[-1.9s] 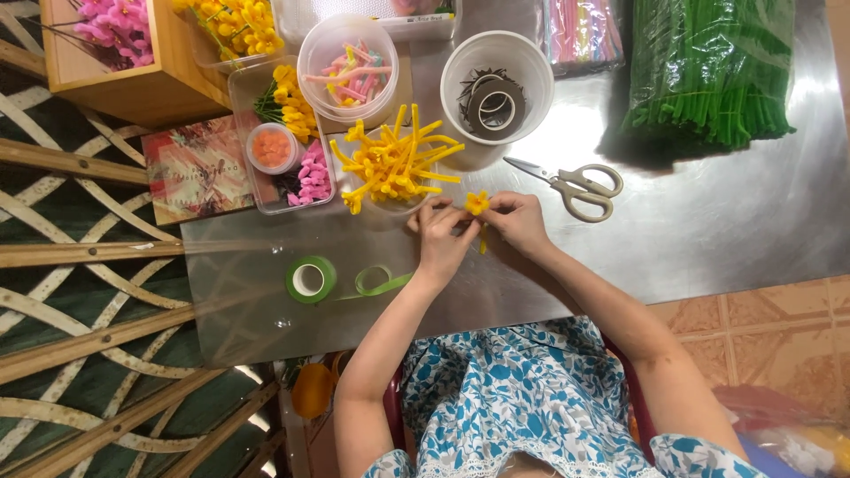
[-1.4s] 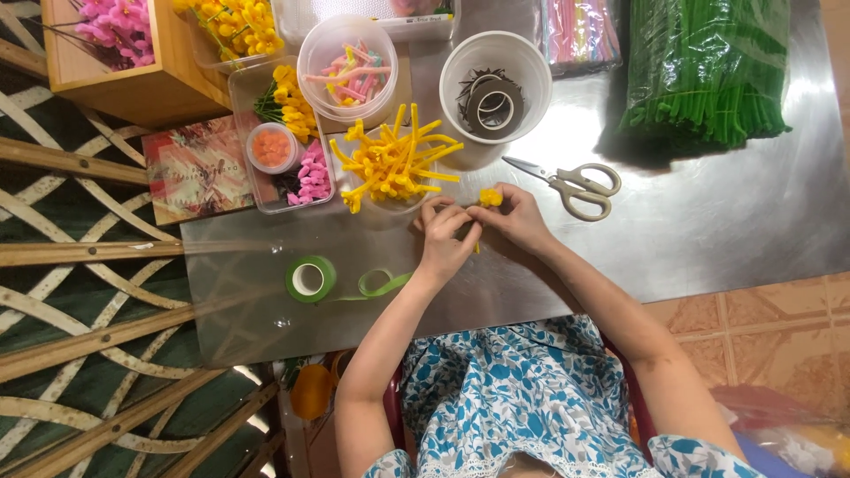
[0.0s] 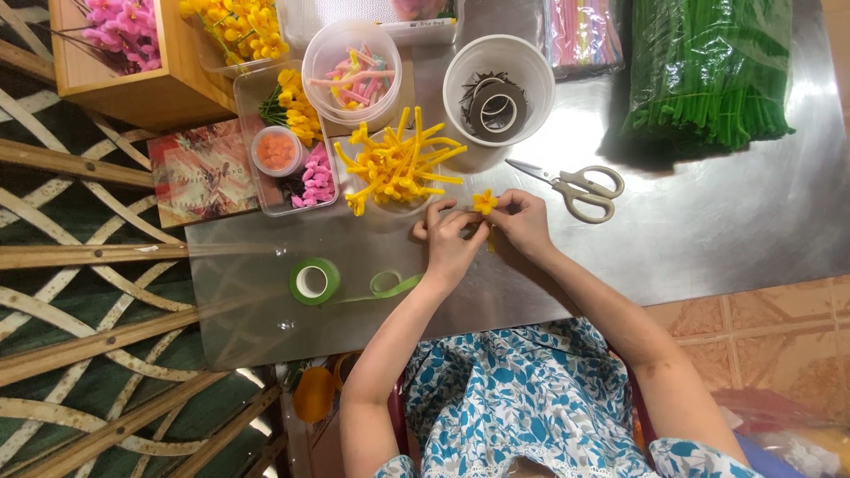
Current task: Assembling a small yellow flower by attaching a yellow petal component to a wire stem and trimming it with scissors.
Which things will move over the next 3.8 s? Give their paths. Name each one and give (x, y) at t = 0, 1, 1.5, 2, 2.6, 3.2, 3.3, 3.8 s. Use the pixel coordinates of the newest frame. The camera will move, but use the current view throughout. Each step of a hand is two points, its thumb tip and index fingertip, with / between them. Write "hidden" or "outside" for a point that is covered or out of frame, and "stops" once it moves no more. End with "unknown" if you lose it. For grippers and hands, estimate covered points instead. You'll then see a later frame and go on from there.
yellow pipe-cleaner flower with stem: (485, 204) (478, 191) (478, 190) (474, 190) (488, 189) (486, 196) (481, 192) (474, 188)
right hand: (478, 208)/(490, 205) (474, 202)/(474, 197) (470, 200)/(480, 201) (470, 215)/(462, 204) (472, 205)/(475, 198) (468, 207)/(477, 204) (464, 213)/(464, 203) (470, 204)/(470, 199)

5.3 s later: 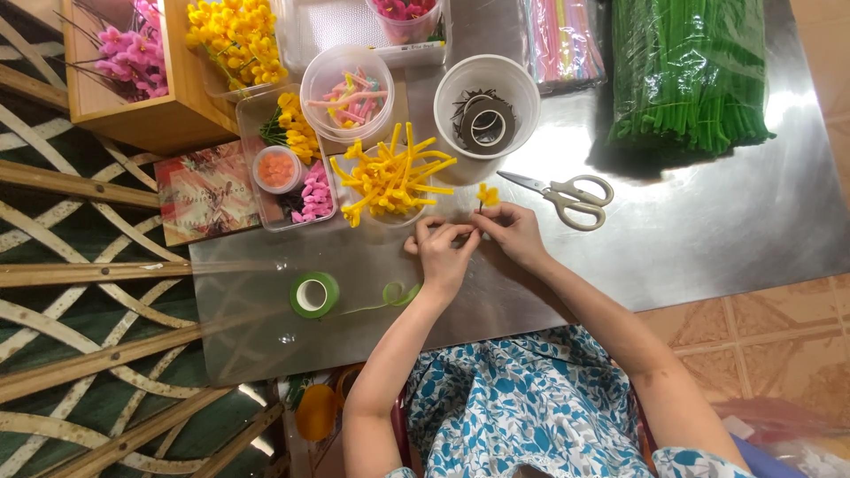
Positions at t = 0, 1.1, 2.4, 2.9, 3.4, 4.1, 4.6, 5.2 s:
yellow pipe-cleaner flower with stem: (486, 199) (475, 196) (466, 192) (488, 190) (481, 191) (484, 193) (453, 192) (493, 187)

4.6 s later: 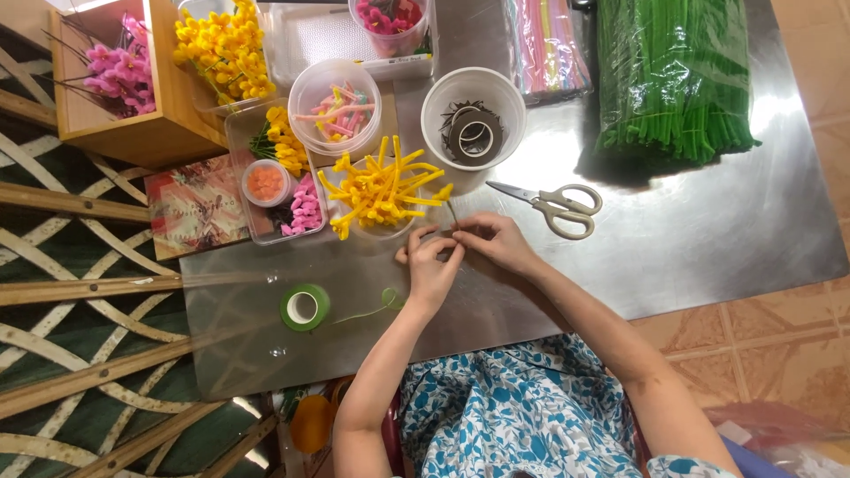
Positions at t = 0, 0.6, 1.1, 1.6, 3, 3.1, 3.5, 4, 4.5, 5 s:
yellow pipe-cleaner flower with stem: (446, 199) (485, 194) (469, 186) (478, 189) (474, 182) (476, 182) (491, 184) (487, 176) (494, 174) (495, 177)
left hand: (459, 241)/(459, 245) (466, 238)/(467, 239) (461, 232)/(461, 234) (464, 233)/(467, 234) (466, 236)/(465, 236) (466, 236)/(467, 237) (468, 235)/(470, 236) (463, 236)/(463, 240) (469, 235)/(470, 237) (460, 227)/(459, 228)
right hand: (450, 234)/(451, 224) (461, 216)/(476, 218) (456, 226)/(455, 221) (459, 221)/(465, 216) (458, 219)/(460, 217) (457, 219)/(462, 217) (464, 217)/(477, 218) (461, 222)/(461, 209) (466, 210)/(473, 215) (511, 212)/(509, 201)

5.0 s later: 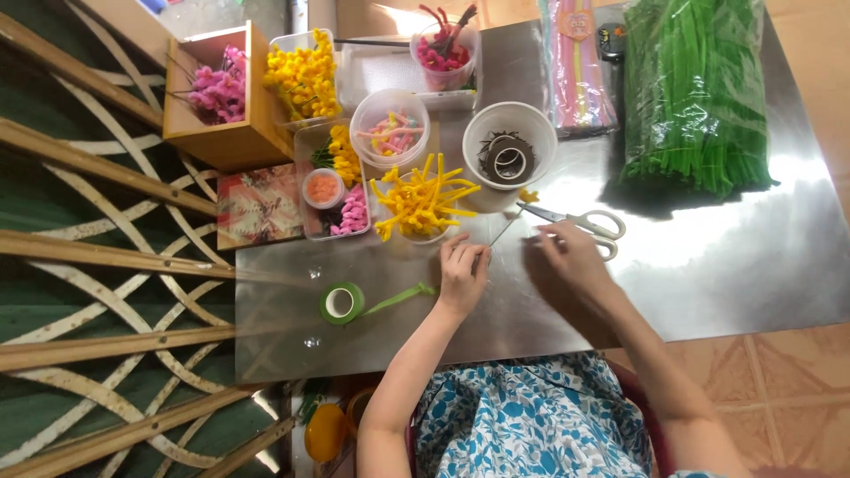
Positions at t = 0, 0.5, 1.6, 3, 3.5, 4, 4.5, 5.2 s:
yellow pipe-cleaner flower with stem: (523, 203) (514, 200) (516, 211) (517, 210) (519, 213) (523, 214) (526, 218) (531, 226)
beige-handled scissors: (570, 223) (565, 225) (531, 291) (521, 285) stops
left hand: (487, 247)/(487, 248) (471, 239)/(476, 241) (477, 245)/(460, 221) (487, 253)/(487, 251) stops
right hand: (537, 237)/(535, 227) (584, 240)/(595, 211) (533, 298)/(536, 323) (517, 291)/(525, 319) (516, 289)/(530, 316) (513, 285)/(523, 316) (513, 288)/(527, 316) (506, 282)/(518, 314)

